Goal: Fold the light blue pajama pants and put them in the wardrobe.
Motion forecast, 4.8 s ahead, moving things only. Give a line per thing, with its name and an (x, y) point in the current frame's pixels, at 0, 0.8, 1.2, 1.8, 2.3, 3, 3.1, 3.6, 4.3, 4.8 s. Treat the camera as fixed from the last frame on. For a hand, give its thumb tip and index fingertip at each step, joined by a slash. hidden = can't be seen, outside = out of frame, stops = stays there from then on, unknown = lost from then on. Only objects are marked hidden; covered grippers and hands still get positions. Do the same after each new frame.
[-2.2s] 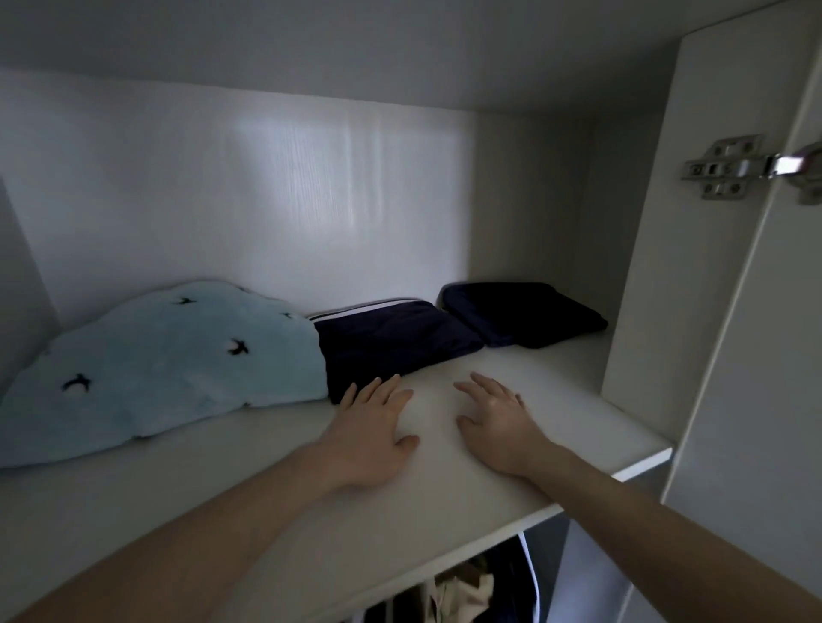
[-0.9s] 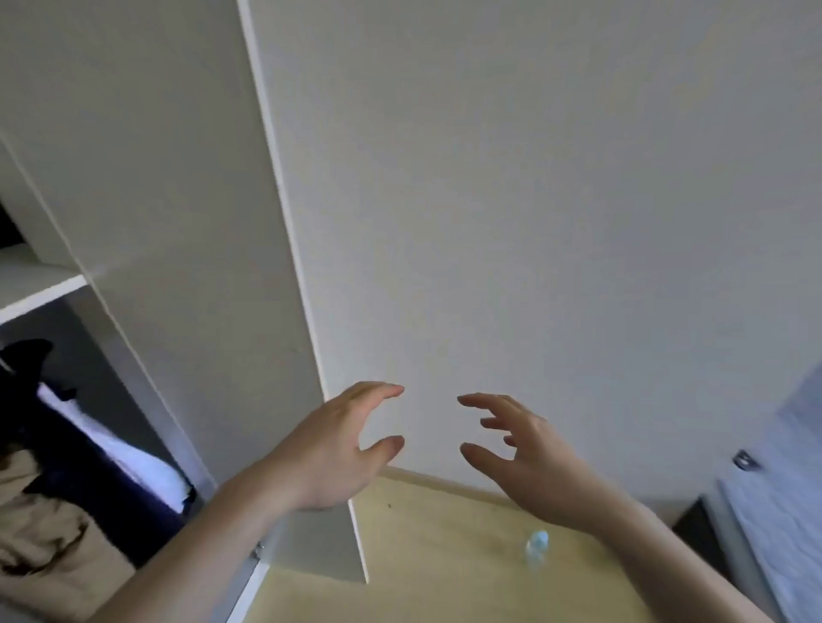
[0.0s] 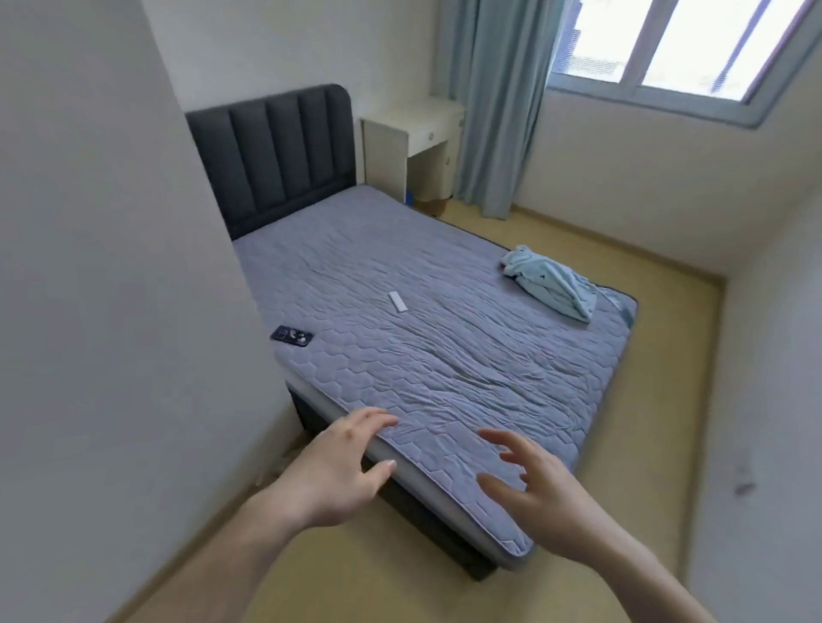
light blue patterned pajama pants: (554, 284) (554, 284) (554, 284) (554, 284) (554, 284) (560, 264) (568, 254) (632, 276) (575, 245) (584, 272)
left hand: (396, 457)/(400, 412) (636, 328)/(627, 308) (605, 283)/(596, 270) (603, 248)/(598, 238) (579, 268)/(573, 264) (578, 291)/(572, 290) (585, 282)/(577, 280) (639, 269)/(618, 261) (592, 208)/(600, 219) (616, 175)/(616, 188)
right hand: (477, 470)/(476, 430) (715, 343)/(705, 324) (687, 286)/(677, 276) (651, 260)/(643, 255) (602, 294)/(594, 292) (590, 284)/(588, 284) (596, 265)/(596, 264) (649, 211)/(649, 207) (638, 195)/(636, 175) (634, 233)/(638, 232)

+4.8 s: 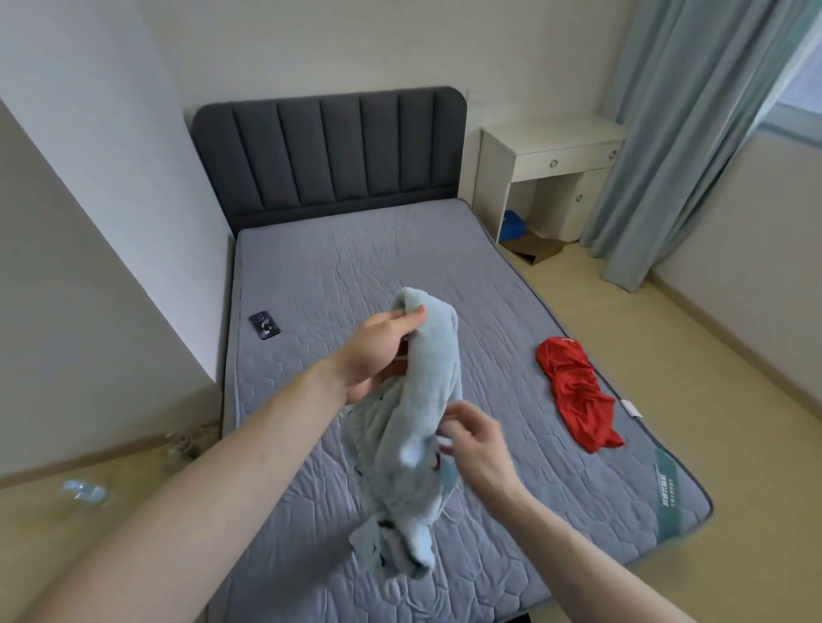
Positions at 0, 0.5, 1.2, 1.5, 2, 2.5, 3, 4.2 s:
light blue patterned pajama pants: (411, 430) (405, 519) (411, 492) (412, 460) (424, 468) (417, 451) (407, 217) (417, 451)
left hand: (421, 308)/(439, 329) (416, 427)/(442, 406) (407, 389)/(395, 407) (451, 362)/(445, 386) (354, 344)/(350, 359) (324, 379)/(316, 395) (286, 57)/(279, 68) (369, 536)/(363, 546)
right hand: (444, 421)/(435, 424) (419, 485)/(410, 462) (455, 467)/(470, 410) (378, 478)/(418, 426) (491, 446)/(490, 445) (522, 392)/(515, 394) (515, 95)/(489, 94) (497, 514)/(488, 518)

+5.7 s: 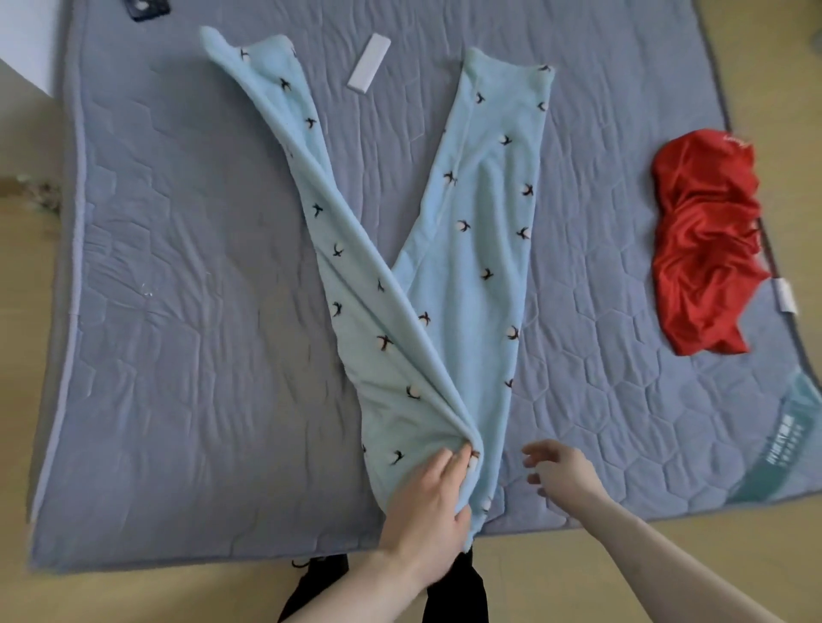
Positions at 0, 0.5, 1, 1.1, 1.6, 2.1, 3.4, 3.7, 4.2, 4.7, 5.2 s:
light blue patterned pajama pants: (430, 328) (447, 305) (459, 304) (462, 302) (465, 312) (455, 270) (466, 221) (466, 246) (463, 274) (457, 298) (456, 302)
left hand: (464, 491)/(472, 435) (451, 461)/(455, 454) (473, 260)/(436, 268) (463, 256)/(441, 250) (495, 264)/(495, 251) (385, 234)/(338, 214) (368, 224)/(322, 198) (374, 235)/(321, 204) (400, 238)/(328, 205) (377, 299)/(345, 278) (404, 483)/(396, 472)
right hand: (549, 470)/(527, 460) (503, 427)/(504, 418) (469, 401)/(480, 407) (477, 401)/(486, 409) (506, 411)/(505, 410) (462, 219)/(478, 188) (489, 86)/(482, 87) (535, 72)/(556, 85) (531, 210)/(529, 228) (481, 363)/(493, 367) (458, 501)/(464, 493)

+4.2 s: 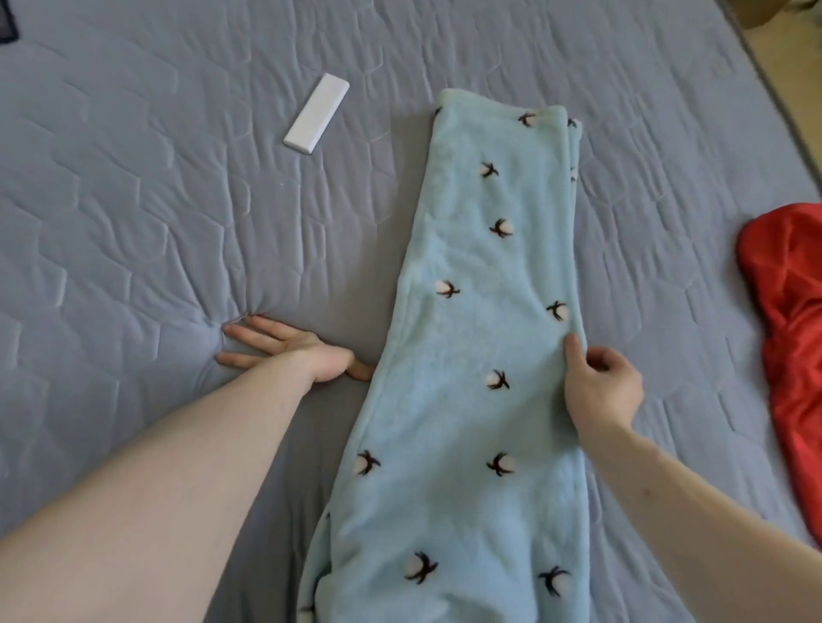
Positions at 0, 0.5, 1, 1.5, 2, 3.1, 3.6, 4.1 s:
light blue patterned pajama pants: (469, 430) (462, 481) (461, 496) (461, 589) outside (478, 476) outside outside
left hand: (365, 368)/(248, 321) (318, 509)/(266, 458) outside outside outside outside outside unknown
right hand: (577, 334)/(572, 358) outside outside outside outside outside outside unknown

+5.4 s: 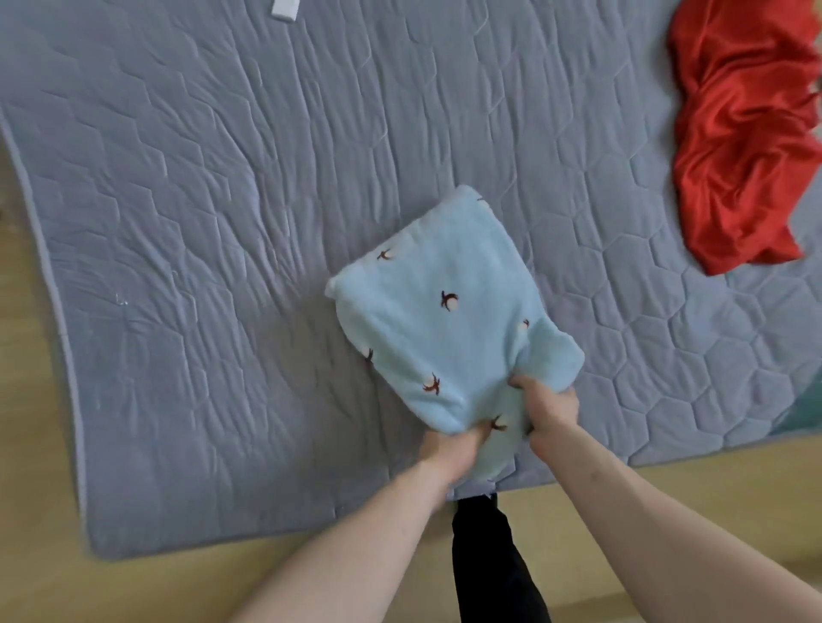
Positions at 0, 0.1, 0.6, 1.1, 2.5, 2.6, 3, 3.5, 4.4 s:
light blue patterned pajama pants: (452, 324) (468, 360) (482, 368) (500, 443) hidden hidden hidden hidden hidden
left hand: (498, 417)/(487, 424) (543, 466)/(531, 497) (455, 323)/(407, 296) (441, 438)/(417, 432) unknown
right hand: (511, 382)/(530, 377) (547, 403)/(567, 390) (543, 399)/(574, 385) (603, 451)/(620, 425) unknown

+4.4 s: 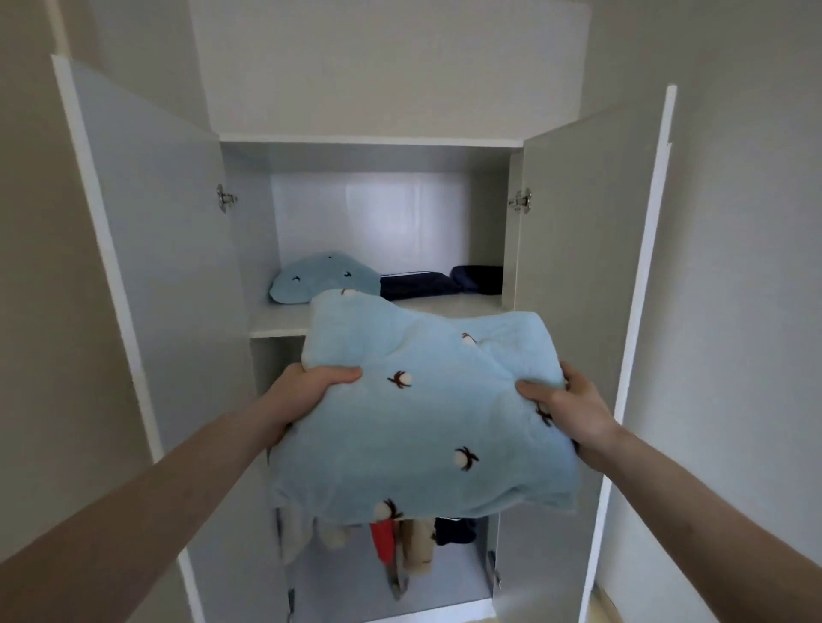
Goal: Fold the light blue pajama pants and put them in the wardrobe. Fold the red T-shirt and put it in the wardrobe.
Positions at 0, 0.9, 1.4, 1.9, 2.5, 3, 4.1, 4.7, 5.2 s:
light blue patterned pajama pants: (424, 411) (350, 285) (330, 299) (323, 300) (323, 300) (323, 300) hidden hidden hidden
left hand: (364, 372)/(346, 372) (319, 261)/(317, 268) (334, 279)/(319, 274) (328, 295)/(318, 289) (381, 343)/(380, 323) (466, 448)/(479, 434) unknown
right hand: (514, 385)/(530, 362) (393, 272)/(404, 268) (359, 301)/(366, 297) (356, 301)/(363, 295) (413, 351)/(422, 328) (509, 469)/(530, 446) unknown

